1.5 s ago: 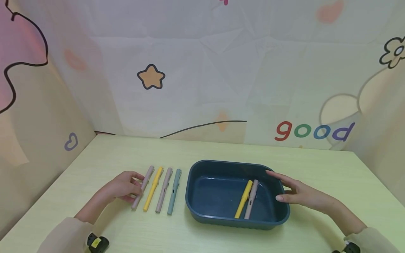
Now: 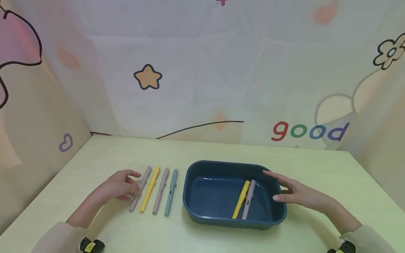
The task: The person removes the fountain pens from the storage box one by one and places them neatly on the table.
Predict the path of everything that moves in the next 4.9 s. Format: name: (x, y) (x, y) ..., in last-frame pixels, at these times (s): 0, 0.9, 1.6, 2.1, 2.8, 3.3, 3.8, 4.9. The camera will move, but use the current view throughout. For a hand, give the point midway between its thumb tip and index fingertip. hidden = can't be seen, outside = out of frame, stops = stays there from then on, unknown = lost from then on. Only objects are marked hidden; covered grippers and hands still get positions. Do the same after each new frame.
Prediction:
yellow fountain pen: (241, 200) (241, 200) (241, 200) (241, 200) (241, 199) (242, 199) (241, 200) (223, 180)
left hand: (147, 179) (180, 171) (216, 174) (240, 182) (245, 192) (241, 197) (238, 203) (224, 177)

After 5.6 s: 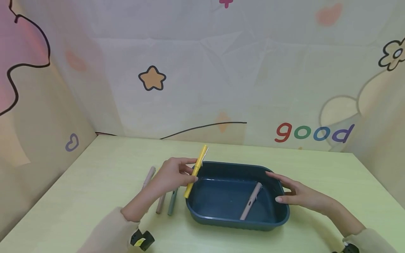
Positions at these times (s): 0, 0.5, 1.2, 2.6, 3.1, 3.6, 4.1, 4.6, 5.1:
yellow fountain pen: (196, 171) (171, 171) (143, 177) (134, 186) (135, 187) stops
left hand: (200, 167) (178, 167) (151, 173) (142, 180) (142, 181) (143, 182) (142, 182) (142, 176) (159, 170)

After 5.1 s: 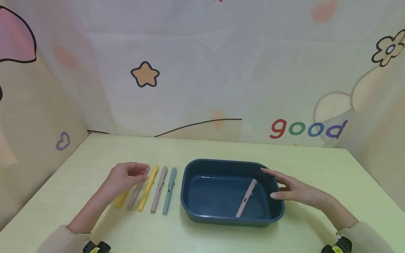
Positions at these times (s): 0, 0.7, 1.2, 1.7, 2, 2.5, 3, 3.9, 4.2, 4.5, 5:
mauve fountain pen: (246, 198) (246, 198) (246, 198) (247, 198) (247, 197) (249, 197) (245, 200) (233, 183) (224, 176) (209, 167) (170, 163)
left hand: (154, 169) (205, 169) (236, 178) (250, 188) (249, 192) (245, 200) (240, 206) (231, 184) (222, 176) (210, 168) (174, 162)

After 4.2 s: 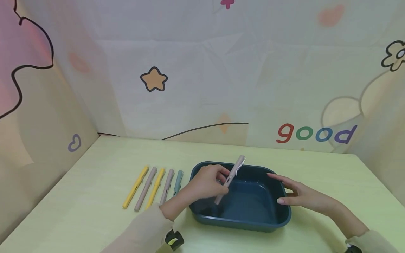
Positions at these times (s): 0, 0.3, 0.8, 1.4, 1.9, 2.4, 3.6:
mauve fountain pen: (230, 179) (215, 170) (177, 166) (131, 170) (122, 174) (121, 181) (124, 184)
left hand: (228, 179) (216, 171) (181, 164) (139, 169) (130, 174) (129, 178) (132, 182)

